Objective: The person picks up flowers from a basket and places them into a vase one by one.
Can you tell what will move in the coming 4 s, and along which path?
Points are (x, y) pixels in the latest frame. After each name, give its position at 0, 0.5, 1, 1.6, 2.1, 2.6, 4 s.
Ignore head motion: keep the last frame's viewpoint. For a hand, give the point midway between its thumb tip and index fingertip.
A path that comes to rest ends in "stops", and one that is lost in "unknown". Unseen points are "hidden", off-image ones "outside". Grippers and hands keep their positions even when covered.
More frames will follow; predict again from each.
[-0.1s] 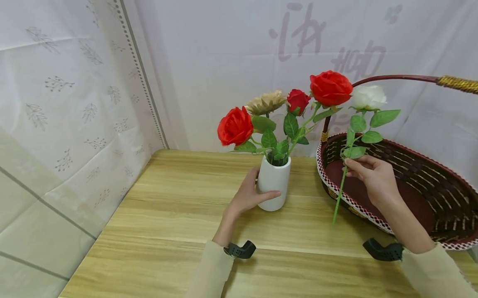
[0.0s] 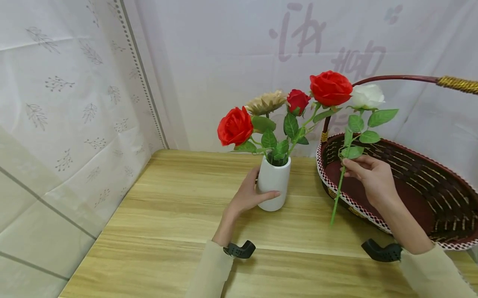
white rose with leafy stem: (353, 140) (352, 134) (344, 129) (353, 119) (366, 106) (377, 96) (386, 85)
right hand: (340, 160) (338, 155) (330, 152) (337, 140) (344, 128) (348, 118) (341, 110)

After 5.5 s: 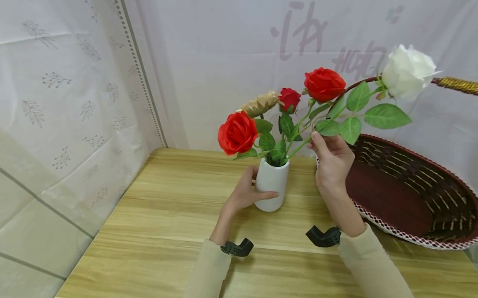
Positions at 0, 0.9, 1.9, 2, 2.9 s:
white rose with leafy stem: (359, 103) (346, 117) (334, 127) stops
right hand: (310, 133) (298, 146) (289, 154) stops

